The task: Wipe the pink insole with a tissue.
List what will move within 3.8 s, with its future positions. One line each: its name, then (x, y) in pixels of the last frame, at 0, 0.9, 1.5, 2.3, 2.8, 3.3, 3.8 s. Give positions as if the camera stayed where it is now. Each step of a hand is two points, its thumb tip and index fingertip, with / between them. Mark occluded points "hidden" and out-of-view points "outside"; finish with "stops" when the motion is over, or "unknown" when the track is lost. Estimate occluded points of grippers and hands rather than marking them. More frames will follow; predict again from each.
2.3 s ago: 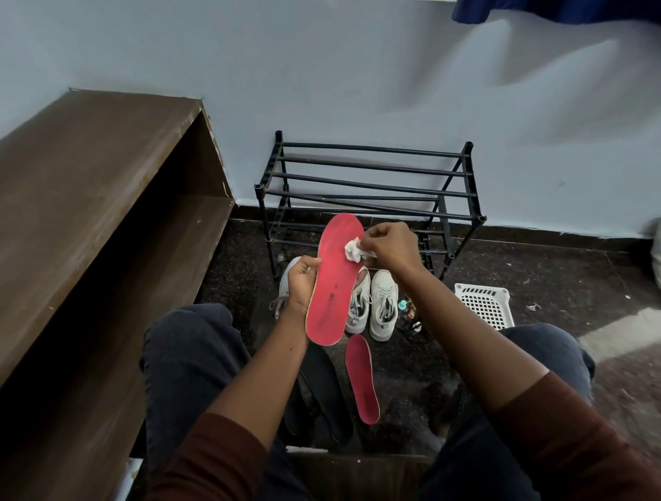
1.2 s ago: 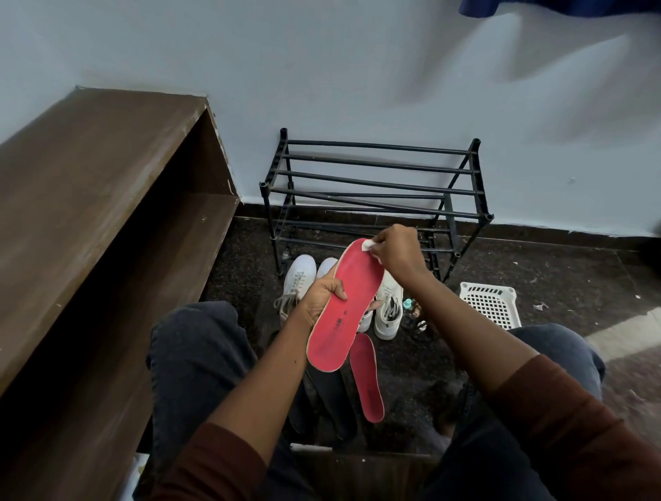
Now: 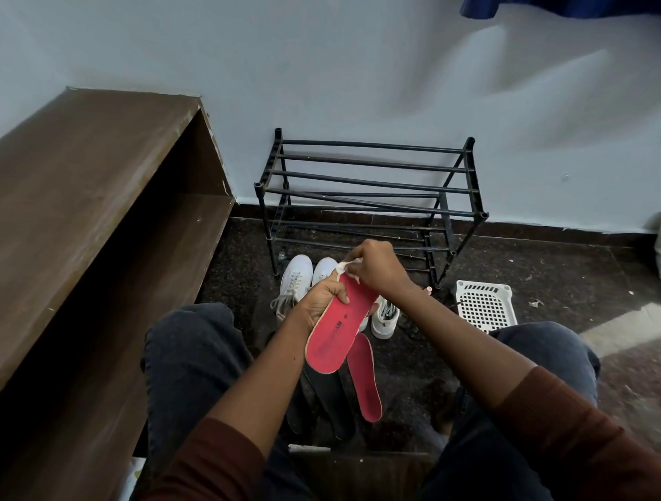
pink insole: (341, 318) (341, 307) (346, 311) (338, 299) (345, 308) (343, 293) (336, 282)
crumpled white tissue: (344, 268) (361, 241) (363, 251) (333, 264) (341, 268) (383, 243) (351, 261)
left hand: (348, 304)/(368, 283) (341, 304)/(364, 267) (350, 305)/(373, 275) (344, 294)/(360, 271) (348, 304)/(370, 277) (340, 296)/(355, 259) (316, 248)/(335, 253)
right hand: (349, 265)/(346, 261) (370, 236)/(364, 234) (368, 253)/(368, 257) (345, 271)/(336, 266) (348, 264)/(344, 260) (389, 243)/(380, 238) (365, 263)/(351, 254)

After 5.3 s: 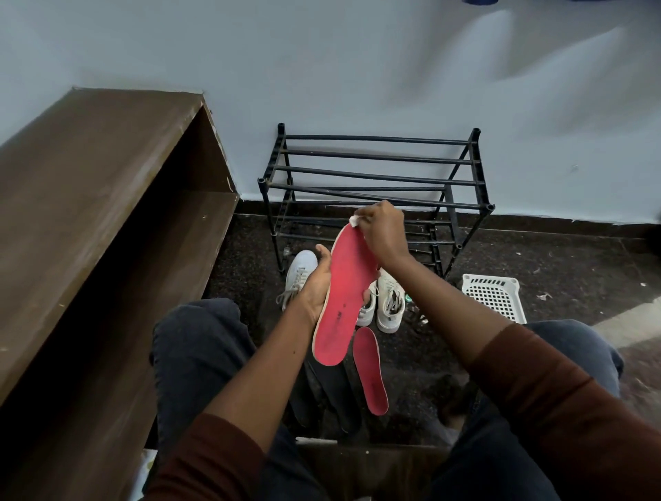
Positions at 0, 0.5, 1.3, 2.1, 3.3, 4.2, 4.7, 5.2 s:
pink insole: (345, 292) (326, 268) (348, 281) (340, 271) (353, 271) (370, 306) (409, 348) (414, 368)
crumpled white tissue: (354, 220) (320, 314) (344, 265) (347, 273) (350, 303) (383, 327) (413, 368) (415, 386)
left hand: (320, 243)/(376, 262) (298, 234)/(349, 248) (320, 239)/(366, 252) (319, 221)/(364, 240) (336, 249)/(375, 265) (355, 289)/(382, 299) (405, 349)/(405, 342) (408, 373)/(406, 363)
right hand: (360, 218)/(357, 213) (340, 313)/(318, 311) (356, 259)/(344, 254) (354, 268)/(351, 258) (365, 297)/(347, 296) (389, 328)/(379, 323) (409, 365)/(410, 364) (415, 379)/(416, 383)

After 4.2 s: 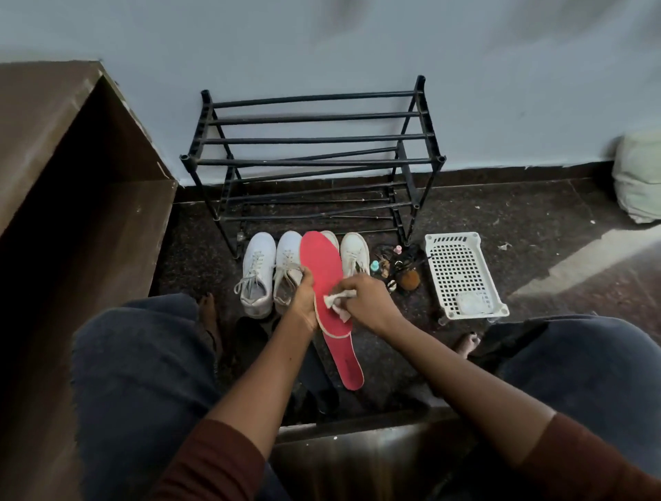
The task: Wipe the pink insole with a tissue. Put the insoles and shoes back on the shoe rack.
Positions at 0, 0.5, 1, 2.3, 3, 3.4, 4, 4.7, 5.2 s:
pink insole: (325, 282) (377, 317) (386, 335) stops
black insole: (254, 341) (254, 341) (254, 341) (254, 341) (254, 341) (256, 352) (257, 320) (267, 199) (261, 188)
black insole: (315, 377) (315, 377) (315, 377) (315, 377) (315, 377) (299, 355) (297, 318) (300, 189) (298, 182)
crumpled white tissue: (338, 303) (383, 337) (388, 355) hidden hidden hidden hidden hidden hidden
left hand: (306, 265)/(338, 272) (373, 320)/(372, 312) (379, 343)/(377, 333) (425, 322)/(429, 311) (290, 354)/(264, 349) (277, 375)/(250, 378) (271, 348)/(254, 348) (266, 207)/(258, 203) (259, 197)/(250, 197)
right hand: (343, 302)/(333, 299) (378, 335)/(380, 334) (387, 348)/(388, 351) (461, 313)/(461, 303) (314, 360)/(320, 355) (321, 362)/(321, 351) (327, 339)/(319, 326) (307, 193)/(309, 187) (306, 191)/(313, 183)

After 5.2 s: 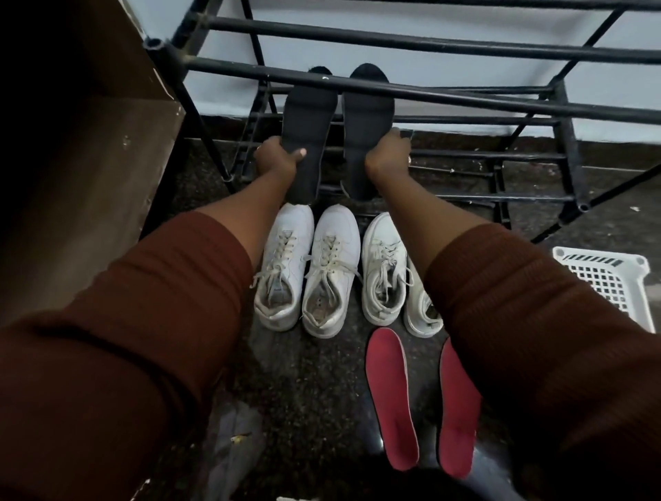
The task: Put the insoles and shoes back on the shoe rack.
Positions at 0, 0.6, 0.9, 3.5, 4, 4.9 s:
pink insole: (459, 409) (459, 409) (463, 395) (508, 141) stops
pink insole: (391, 398) (391, 398) (400, 395) (456, 134) stops
left hand: (302, 149)/(286, 147) (363, 301)/(357, 282) (391, 377)/(365, 362) (439, 129)/(424, 134) (354, 281)/(360, 264) (292, 332)/(290, 322)
right hand: (381, 150)/(394, 137) (452, 328)/(456, 315) (453, 396)/(471, 390) (527, 154)/(530, 146) (429, 271)/(436, 248) (320, 336)/(333, 323)

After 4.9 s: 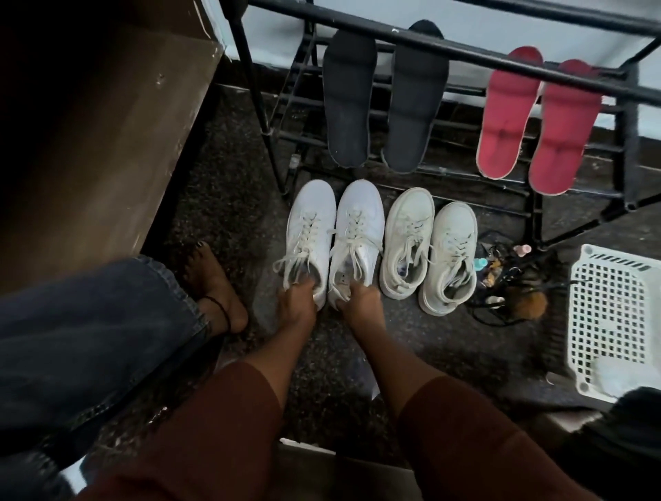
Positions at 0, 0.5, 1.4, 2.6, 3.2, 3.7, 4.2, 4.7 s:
white sneaker: (308, 240) (304, 288) (257, 136) outside outside stops
white sneaker: (356, 240) (366, 304) (538, 187) outside outside stops
off-white sneaker: (407, 243) (407, 243) (407, 243) (407, 243) (407, 243) (403, 241) (397, 256) (393, 285)
off-white sneaker: (450, 257) (450, 257) (450, 257) (450, 257) (450, 257) (456, 254) (448, 268) (456, 300)
left hand: (310, 294)/(308, 284) (309, 347)/(312, 325) (251, 349)/(276, 292) outside (416, 283)/(428, 238) (414, 304)/(411, 272) (408, 309)/(395, 301) (412, 364)/(400, 352)
right hand: (337, 301)/(350, 290) (349, 357)/(356, 342) (419, 365)/(451, 355) outside (498, 273)/(503, 246) (436, 301)/(442, 292) (426, 311)/(431, 311) (433, 360)/(439, 361)

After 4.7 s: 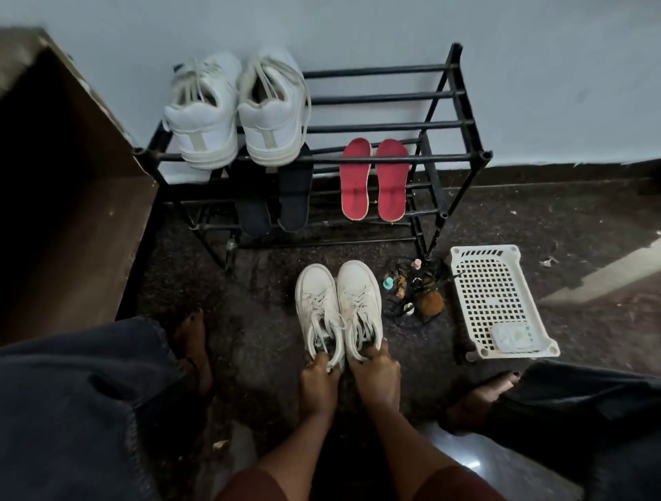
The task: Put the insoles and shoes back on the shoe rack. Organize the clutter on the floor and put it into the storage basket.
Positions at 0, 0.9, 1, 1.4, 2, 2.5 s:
off-white sneaker: (319, 314) (358, 138) (367, 113) (366, 90) (367, 100) (367, 100)
off-white sneaker: (359, 309) (436, 132) (439, 105) (422, 82) (421, 101) (421, 101)
left hand: (338, 367)/(330, 362) (377, 202)/(363, 191) (378, 163)/(365, 155) (375, 119)/(369, 109) (388, 154)/(382, 125) (398, 282)/(394, 268)
right hand: (350, 357)/(358, 358) (420, 184)/(435, 190) (426, 147)/(437, 158) (417, 105)/(425, 118) (454, 149)/(456, 116) (481, 290)/(481, 289)

